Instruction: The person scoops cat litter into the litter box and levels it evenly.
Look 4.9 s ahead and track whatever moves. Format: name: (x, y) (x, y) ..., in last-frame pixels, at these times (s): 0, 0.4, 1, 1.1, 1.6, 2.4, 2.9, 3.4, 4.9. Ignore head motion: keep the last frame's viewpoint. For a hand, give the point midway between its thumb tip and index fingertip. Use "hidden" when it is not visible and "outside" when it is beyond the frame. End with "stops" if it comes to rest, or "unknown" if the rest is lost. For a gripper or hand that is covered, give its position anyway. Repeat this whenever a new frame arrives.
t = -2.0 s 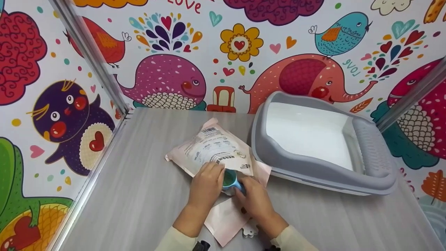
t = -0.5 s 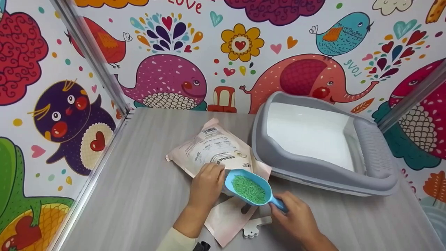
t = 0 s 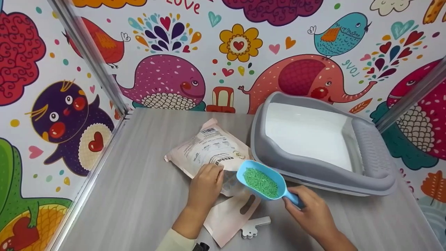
blue plastic scoop: (264, 182) (279, 168) (303, 146) (307, 142) (322, 123) (319, 120) (317, 121) (314, 123) (306, 130)
right hand: (286, 199) (300, 187) (323, 167) (327, 163) (340, 143) (335, 135) (332, 133) (327, 132) (321, 138)

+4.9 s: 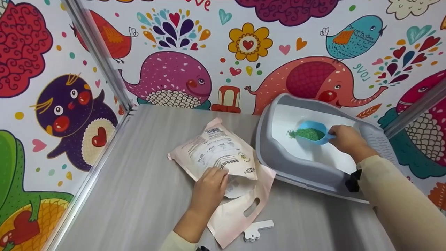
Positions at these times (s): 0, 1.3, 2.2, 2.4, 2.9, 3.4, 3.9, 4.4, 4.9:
blue plastic scoop: (313, 133) (314, 130) (317, 129) (317, 129) (317, 127) (311, 132) (307, 141) (293, 159) (266, 193)
right hand: (328, 142) (327, 139) (331, 138) (331, 138) (334, 140) (331, 145) (327, 158) (313, 178) (287, 204)

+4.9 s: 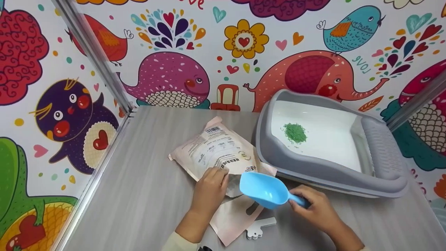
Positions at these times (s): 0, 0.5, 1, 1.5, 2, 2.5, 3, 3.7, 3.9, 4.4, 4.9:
blue plastic scoop: (267, 191) (250, 194) (244, 191) (240, 188) (235, 183) (233, 178) hidden hidden hidden hidden hidden
right hand: (289, 201) (272, 206) (263, 204) (256, 198) (247, 196) (239, 185) (231, 182) stops

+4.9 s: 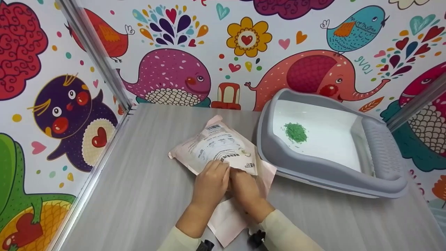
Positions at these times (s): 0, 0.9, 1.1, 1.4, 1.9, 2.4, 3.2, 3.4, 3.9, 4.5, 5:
blue plastic scoop: hidden (235, 179) (235, 180) (237, 182) (241, 186) (250, 188) (282, 174) (291, 165) (309, 149) (321, 136) (324, 138)
right hand: (231, 178) (238, 191) (241, 193) (244, 195) (254, 201) (270, 206) (301, 198) (309, 190) (325, 176) (338, 161) (343, 157)

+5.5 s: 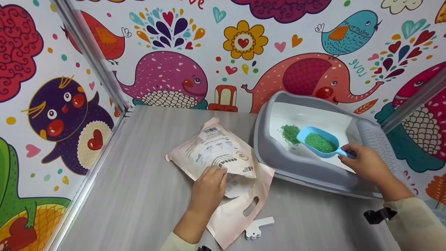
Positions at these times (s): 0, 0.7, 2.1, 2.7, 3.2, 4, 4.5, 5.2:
blue plastic scoop: (320, 143) (318, 144) (315, 141) (316, 137) (313, 135) (314, 138) (306, 150) (265, 196)
right hand: (338, 157) (335, 155) (330, 151) (331, 149) (331, 147) (334, 156) (327, 171) (287, 210)

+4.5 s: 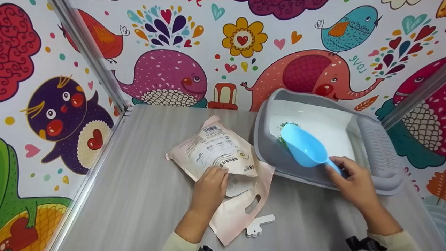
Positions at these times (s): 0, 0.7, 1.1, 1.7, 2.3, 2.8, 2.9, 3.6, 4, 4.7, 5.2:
blue plastic scoop: (306, 147) (265, 194) (248, 192) (244, 187) (238, 181) (235, 171) hidden hidden hidden hidden (234, 177)
left hand: (227, 176) (227, 175) (229, 173) (231, 170) stops
right hand: (327, 168) (287, 207) (267, 205) (259, 198) (248, 191) (237, 181) (235, 179) (229, 171) stops

